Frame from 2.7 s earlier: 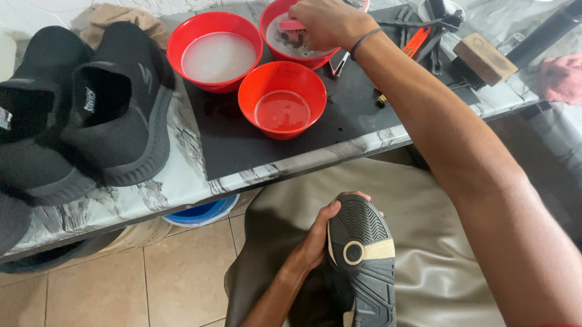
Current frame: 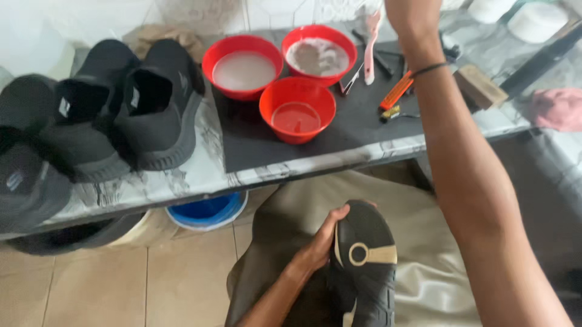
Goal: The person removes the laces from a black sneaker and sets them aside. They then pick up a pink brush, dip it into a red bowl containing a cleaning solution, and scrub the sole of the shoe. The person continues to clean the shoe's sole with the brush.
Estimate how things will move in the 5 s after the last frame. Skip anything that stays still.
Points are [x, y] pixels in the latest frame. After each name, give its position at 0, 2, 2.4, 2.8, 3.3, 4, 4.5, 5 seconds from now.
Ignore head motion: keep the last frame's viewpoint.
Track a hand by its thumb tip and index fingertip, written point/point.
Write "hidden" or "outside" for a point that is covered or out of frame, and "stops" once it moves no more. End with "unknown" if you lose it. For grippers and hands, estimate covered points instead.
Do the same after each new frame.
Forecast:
black sneaker with tan-marked sole: [366, 268] [361, 263] [360, 266] [360, 265] [352, 264] [377, 295] [374, 281] [388, 270]
pink oval scrub brush: hidden [292, 81] [292, 109] [299, 102] [344, 158] [402, 252] [412, 271] [405, 282]
left hand: [348, 211]/[372, 214] [347, 208]/[369, 208] [344, 210]/[368, 212] [343, 209]/[368, 211] [327, 194]/[359, 206] [363, 211]/[393, 222] [377, 211]/[405, 225] [385, 212]/[412, 232]

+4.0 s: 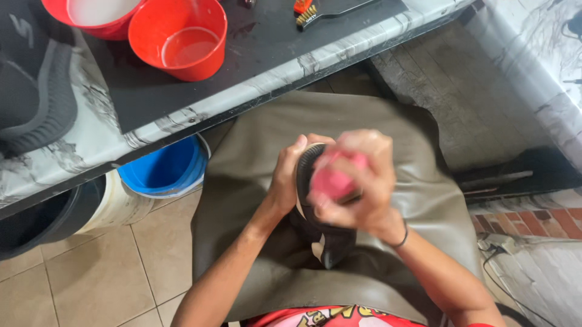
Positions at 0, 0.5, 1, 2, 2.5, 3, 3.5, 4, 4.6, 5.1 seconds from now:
black sneaker with tan-marked sole: [326, 223] [321, 210] [333, 196] [326, 186] [326, 211] [337, 229] [328, 215] [328, 191] [335, 235] [344, 215]
pink oval scrub brush: [337, 177] [346, 194] [342, 206] [335, 198] [355, 187] [342, 188] [362, 184] [345, 203] [359, 190] [371, 163]
left hand: [299, 142]/[336, 147] [314, 140]/[348, 148] [322, 138]/[354, 154] [312, 131]/[344, 137] [305, 135]/[337, 137] [318, 134]/[341, 136] [317, 137]/[344, 142] [314, 139]/[338, 138] [331, 149]/[351, 151] [337, 151]/[349, 150]
right hand: [309, 212]/[319, 186] [326, 209]/[336, 185] [322, 221]/[329, 201] [313, 229]/[322, 208] [332, 208]/[338, 187] [316, 214]/[324, 188] [334, 202]/[346, 180] [322, 222]/[330, 204] [328, 214]/[333, 192] [337, 209]/[344, 184]

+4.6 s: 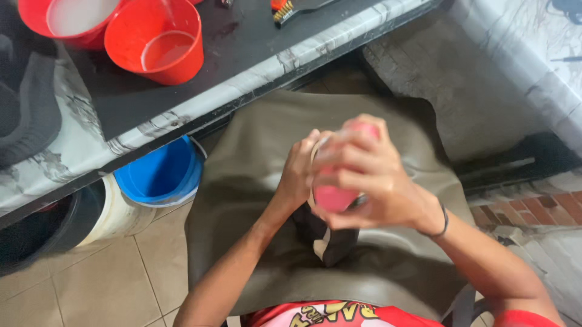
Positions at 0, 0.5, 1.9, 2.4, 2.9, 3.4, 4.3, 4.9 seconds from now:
black sneaker with tan-marked sole: [327, 232] [338, 211] [313, 199] [324, 191] [321, 183] [328, 197] [324, 183] [323, 177]
pink oval scrub brush: [341, 182] [351, 154] [342, 191] [426, 180] [356, 200] [364, 164] [377, 156] [356, 152]
left hand: [318, 145]/[339, 146] [325, 148]/[339, 145] [300, 133]/[337, 139] [290, 140]/[342, 158] [305, 164]/[329, 136] [303, 165]/[325, 136] [302, 157]/[327, 145] [312, 144]/[329, 129]
right hand: [312, 208]/[315, 186] [321, 202]/[325, 176] [315, 211]/[326, 192] [423, 216]/[416, 171] [330, 232]/[332, 189] [338, 189]/[336, 161] [345, 186]/[353, 149] [321, 199]/[325, 163]

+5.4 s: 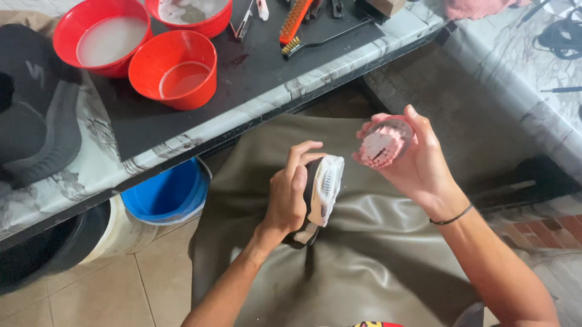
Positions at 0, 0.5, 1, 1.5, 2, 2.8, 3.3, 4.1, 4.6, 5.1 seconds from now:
black sneaker with tan-marked sole: [320, 196] [326, 198] [325, 199] [314, 199] [310, 225] [322, 233] [320, 222] [316, 229] [330, 232] [313, 220]
pink oval scrub brush: [385, 144] [356, 214] [357, 219] [452, 84] [350, 180] [365, 206] [339, 235] [339, 219] [343, 180] [325, 226]
left hand: [303, 174]/[322, 151] [352, 223]/[345, 169] [354, 221]/[347, 170] [305, 174]/[321, 144] [273, 190]/[303, 167] [294, 214]/[330, 164] [305, 190]/[329, 158] [289, 174]/[319, 163] [313, 179]/[318, 167] [299, 177]/[315, 174]
right hand: [405, 116]/[375, 125] [349, 246]/[339, 200] [348, 244]/[333, 209] [511, 66]/[463, 58] [343, 197]/[339, 167] [345, 228]/[350, 190] [317, 249]/[331, 217] [321, 240]/[325, 214] [317, 215]/[324, 185] [307, 259]/[309, 231]

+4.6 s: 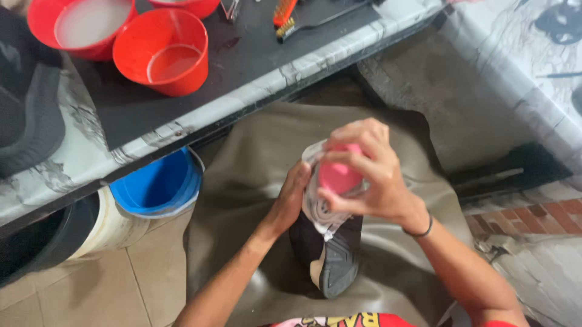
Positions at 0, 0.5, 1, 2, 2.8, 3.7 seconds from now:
black sneaker with tan-marked sole: [327, 223] [310, 211] [319, 224] [315, 208] [317, 218] [316, 218]
pink oval scrub brush: [342, 169] [324, 216] [335, 184] [311, 215] outside [243, 50]
left hand: [310, 169]/[315, 158] [295, 167]/[311, 165] [305, 167]/[315, 155] [290, 166]/[316, 175] [283, 172]/[307, 166] [279, 171]/[305, 166]
right hand: [316, 205]/[323, 174] [306, 249]/[307, 221] [311, 221]/[317, 193] [299, 245]/[308, 216] outside outside

